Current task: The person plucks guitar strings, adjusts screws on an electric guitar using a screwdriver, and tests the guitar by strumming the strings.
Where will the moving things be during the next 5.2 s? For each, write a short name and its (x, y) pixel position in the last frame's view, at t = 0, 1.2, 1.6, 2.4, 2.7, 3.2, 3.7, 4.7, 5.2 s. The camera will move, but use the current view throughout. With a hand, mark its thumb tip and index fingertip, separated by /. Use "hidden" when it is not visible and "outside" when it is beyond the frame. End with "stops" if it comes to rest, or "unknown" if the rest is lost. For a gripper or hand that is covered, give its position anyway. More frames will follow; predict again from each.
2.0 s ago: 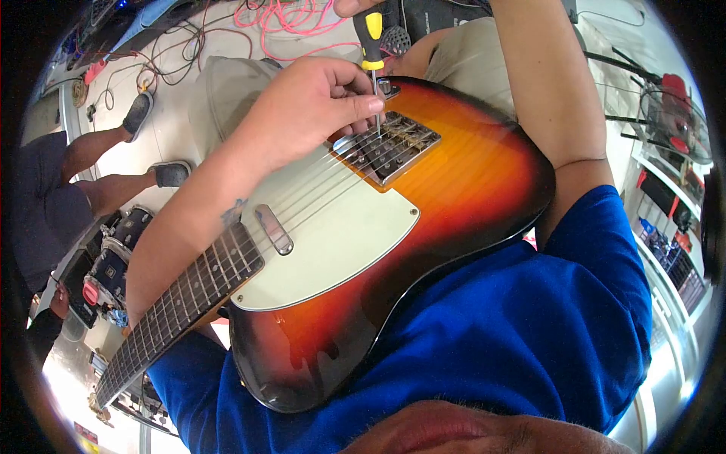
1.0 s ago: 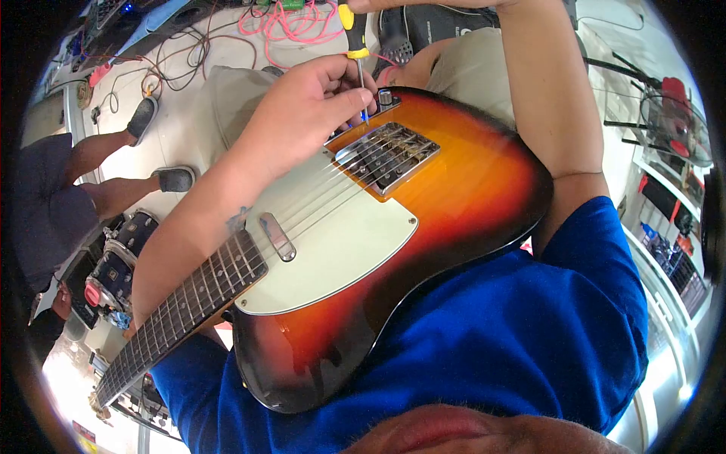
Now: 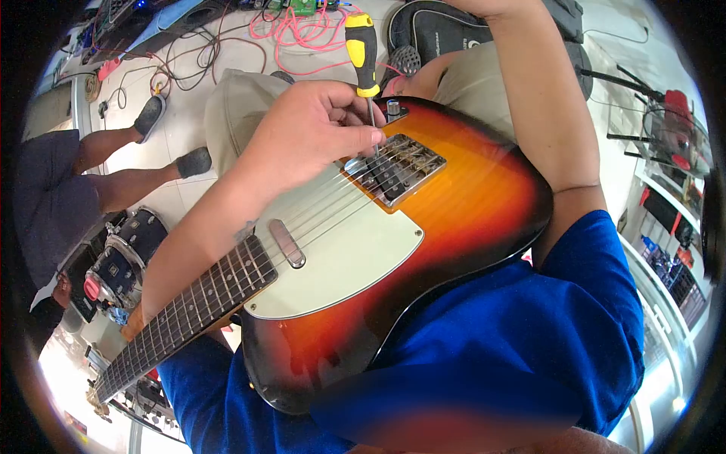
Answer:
yellow and black screwdriver: (366, 84) hidden (387, 97) (383, 93) (371, 80) (369, 84) (385, 90) (380, 91) (369, 95)

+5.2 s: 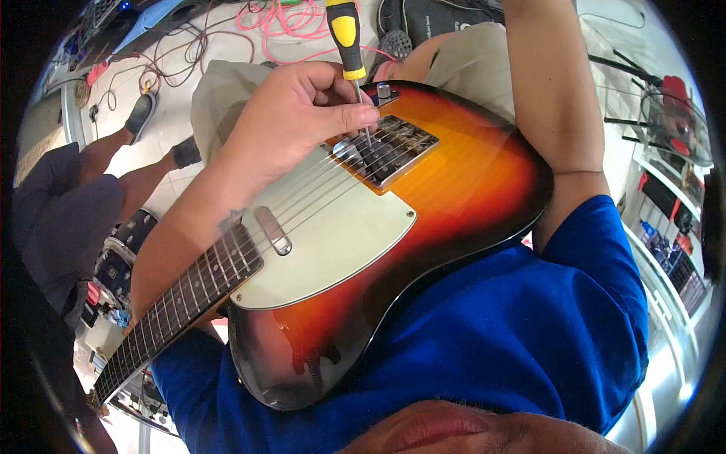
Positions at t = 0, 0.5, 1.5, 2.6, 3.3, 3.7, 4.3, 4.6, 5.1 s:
yellow and black screwdriver: (353, 72) (341, 78) (344, 85) (350, 71) (350, 87) (345, 82) (339, 76) (337, 74) (342, 83)

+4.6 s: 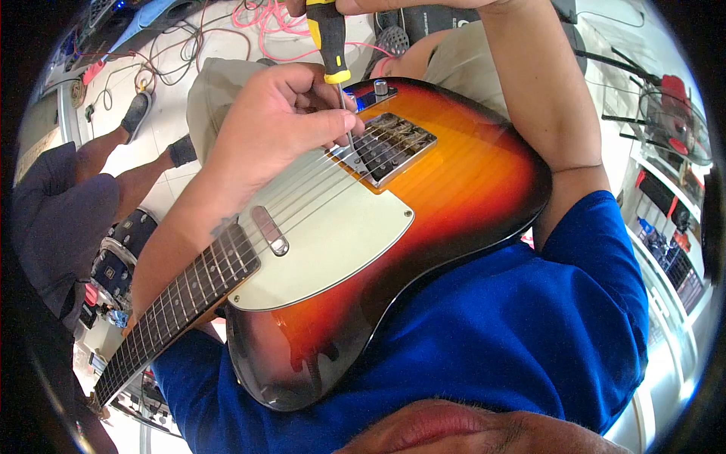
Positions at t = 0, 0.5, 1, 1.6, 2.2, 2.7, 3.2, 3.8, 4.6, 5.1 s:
yellow and black screwdriver: (336, 72) (341, 80) (338, 72) (349, 67) (333, 79) (217, 72) (179, 160) (191, 163) (74, 164) (281, 146)
sunburst electric guitar with cream pickguard: (343, 238) (343, 238) (343, 238) (343, 238) (343, 238) (307, 250) (298, 256) (310, 248) stops
left hand: (352, 122)/(350, 106) (355, 128)/(353, 112) (357, 126)/(357, 110) (364, 118)/(363, 105) (349, 126)/(349, 112) (255, 112)/(267, 92) (218, 187)/(222, 168) (227, 197)/(232, 178) (145, 157)/(148, 140) (253, 150)/(259, 135)
right hand: (340, 15)/(299, 9) (340, 25)/(310, 18) (297, 26)/(327, 12) (295, 14)/(322, 3) (259, 28)/(321, 16) outside (198, 60)/(219, 58) (197, 47)/(216, 50) (356, 60)/(363, 53) (362, 63)/(377, 60)

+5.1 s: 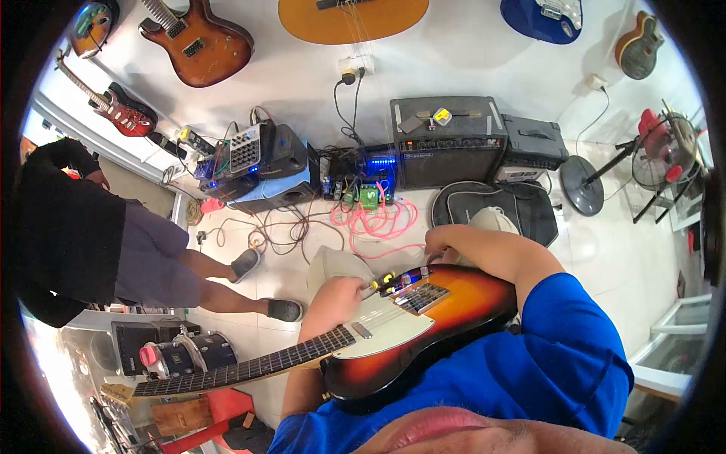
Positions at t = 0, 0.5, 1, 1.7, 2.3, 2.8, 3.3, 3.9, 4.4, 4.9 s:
yellow and black screwdriver: (378, 284) (379, 281) (333, 255) (363, 261) (471, 152) (483, 128) (484, 128) (460, 136) stops
sunburst electric guitar with cream pickguard: (388, 329) (388, 329) (388, 329) (388, 329) (399, 353) (387, 361) (391, 363) (395, 346) (375, 350) (369, 353)
left hand: (360, 292)/(363, 287) (355, 287)/(358, 281) (339, 270)/(346, 263) (349, 278)/(355, 270) (160, 394)/(167, 392) (161, 394)/(169, 403) (158, 387)/(166, 400) (158, 388)/(174, 392) (157, 400)/(172, 393) (159, 399)/(172, 393)
right hand: (426, 254)/(436, 252) (433, 256)/(435, 251) (423, 249)/(426, 243) (379, 255)/(372, 250) (472, 152)/(469, 157) (482, 139)/(487, 140) (487, 125)/(485, 132) (422, 174)/(418, 172) (383, 326)/(389, 319) (379, 319)/(386, 314)

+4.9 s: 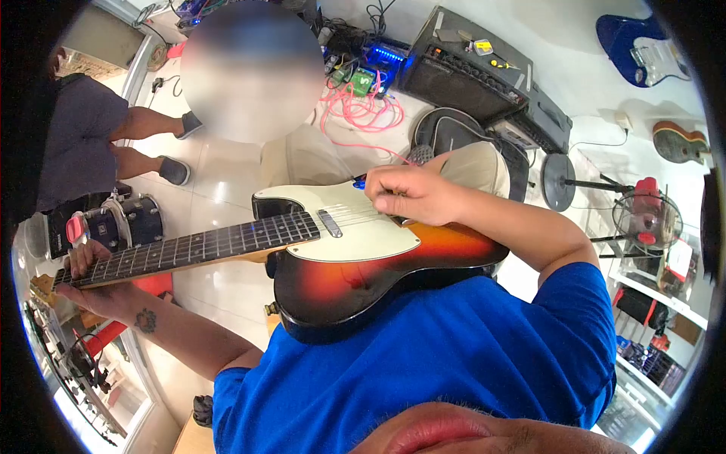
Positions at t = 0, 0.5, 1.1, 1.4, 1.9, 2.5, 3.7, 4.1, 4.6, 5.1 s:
left hand: (60, 291)/(76, 277) (61, 274)/(68, 265) (61, 262)/(69, 253) (62, 258)/(70, 255) (61, 261)/(70, 259) (62, 268)/(71, 267) (60, 285)/(67, 259) (48, 286)/(54, 275) (56, 272)/(53, 258) (57, 273)/(51, 254)
right hand: (373, 201)/(379, 199) (369, 202)/(372, 196) (361, 199)/(366, 194) (362, 208)/(364, 199) (365, 200)/(372, 191) (368, 207)/(376, 198) (362, 198)/(367, 190) (363, 210)/(367, 206) (365, 196)/(370, 189) (372, 165)/(379, 169)

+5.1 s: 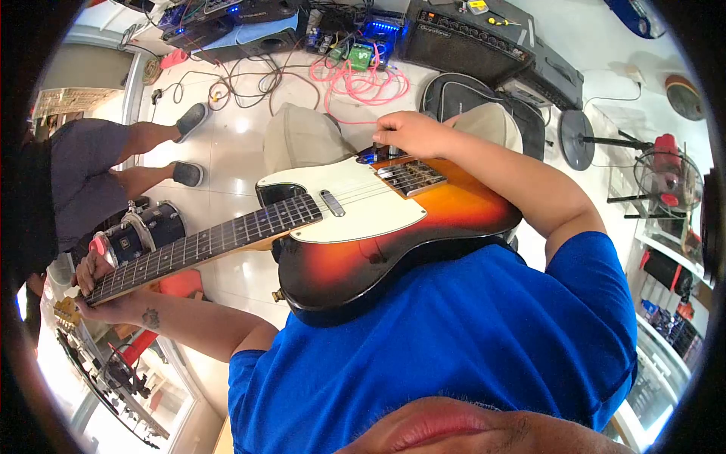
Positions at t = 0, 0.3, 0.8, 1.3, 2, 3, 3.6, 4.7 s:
sunburst electric guitar with cream pickguard: (365, 225) (365, 224) (364, 225) (362, 223) (360, 221) (342, 219) (353, 221) (351, 223)
left hand: (83, 297)/(75, 280) (82, 299)/(75, 281) (84, 298)/(79, 283) (81, 297)/(77, 285) (82, 298)/(78, 283) (99, 319)/(84, 285) (95, 295)/(82, 268) (87, 294)/(82, 257)
right hand: (374, 140)/(383, 143) (372, 141)/(378, 143) (366, 160)/(375, 157) (363, 163)/(365, 156) (367, 160)/(374, 153) (374, 188)/(376, 178) (373, 175)/(378, 166) (369, 142)/(376, 135)

